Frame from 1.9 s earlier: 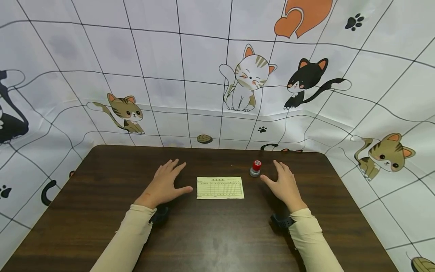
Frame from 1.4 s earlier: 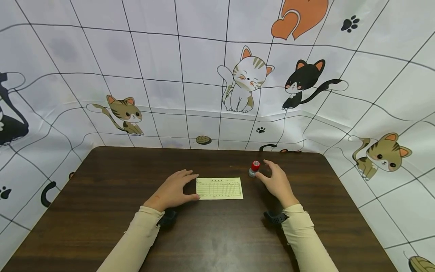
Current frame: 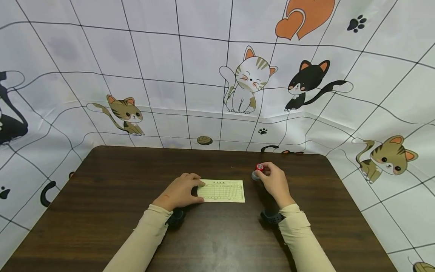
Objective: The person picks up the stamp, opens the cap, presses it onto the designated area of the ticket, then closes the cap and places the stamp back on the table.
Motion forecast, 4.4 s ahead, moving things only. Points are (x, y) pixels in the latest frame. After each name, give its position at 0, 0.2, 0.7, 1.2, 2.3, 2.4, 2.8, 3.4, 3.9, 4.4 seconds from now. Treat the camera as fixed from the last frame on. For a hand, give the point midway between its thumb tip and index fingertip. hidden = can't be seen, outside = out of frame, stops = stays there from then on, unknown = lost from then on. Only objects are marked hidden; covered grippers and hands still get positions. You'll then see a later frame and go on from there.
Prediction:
red and grey stamp: (259, 169) (260, 170) (261, 171) (262, 172) (252, 167) (250, 167) (243, 169) (234, 171) (228, 175) (224, 178)
translucent grey stamp cap: (256, 176) (257, 177) (258, 178) (258, 179) (246, 170) (244, 170) (236, 171) (226, 171) (218, 175) (214, 179)
left hand: (203, 191) (206, 192) (207, 193) (207, 192) (205, 177) (206, 176) (207, 175) (210, 174) (213, 177) (215, 181)

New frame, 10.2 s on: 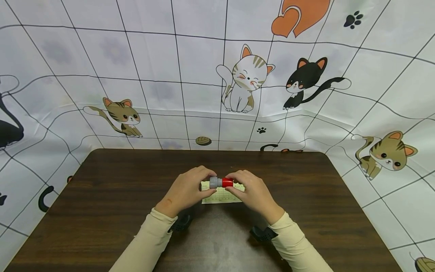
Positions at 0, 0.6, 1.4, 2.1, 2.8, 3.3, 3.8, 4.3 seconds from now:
red and grey stamp: (224, 183) (224, 182) (228, 179) (230, 175) (234, 174) (235, 175) (238, 175) (239, 175)
translucent grey stamp cap: (213, 183) (213, 182) (208, 177) (205, 175) (195, 170) (185, 171) (177, 173) (171, 175)
left hand: (213, 184) (213, 184) (210, 176) (207, 175) (196, 170) (186, 171) (177, 172) (170, 173)
right hand: (223, 184) (224, 184) (228, 180) (231, 177) (234, 176) (235, 177) (237, 177) (239, 177)

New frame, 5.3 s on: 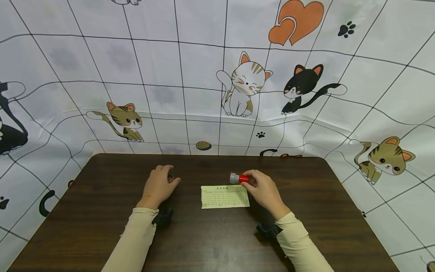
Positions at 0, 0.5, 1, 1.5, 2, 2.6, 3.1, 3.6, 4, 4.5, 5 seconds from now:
red and grey stamp: (240, 178) (240, 178) (240, 177) (239, 178) (240, 178) (240, 177) (241, 176) (242, 174) (244, 170) (241, 172) (241, 174)
left hand: (175, 173) (203, 191) (208, 199) (208, 199) (207, 197) stops
right hand: (239, 181) (240, 179) (239, 179) (239, 180) (239, 181) (240, 180) (242, 178) (242, 177) (243, 174) (240, 172) (239, 171)

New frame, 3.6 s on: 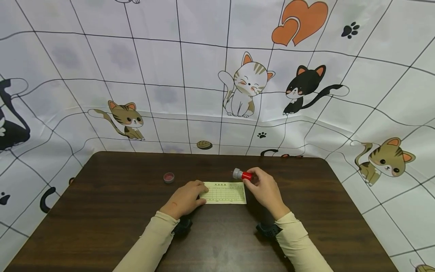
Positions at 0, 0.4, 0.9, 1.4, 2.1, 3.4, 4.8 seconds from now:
red and grey stamp: (243, 175) (245, 171) (242, 173) (242, 174) (241, 179) (239, 187) (238, 189)
right hand: (243, 177) (244, 174) (241, 172) (240, 172) (237, 177) (233, 186) (234, 187)

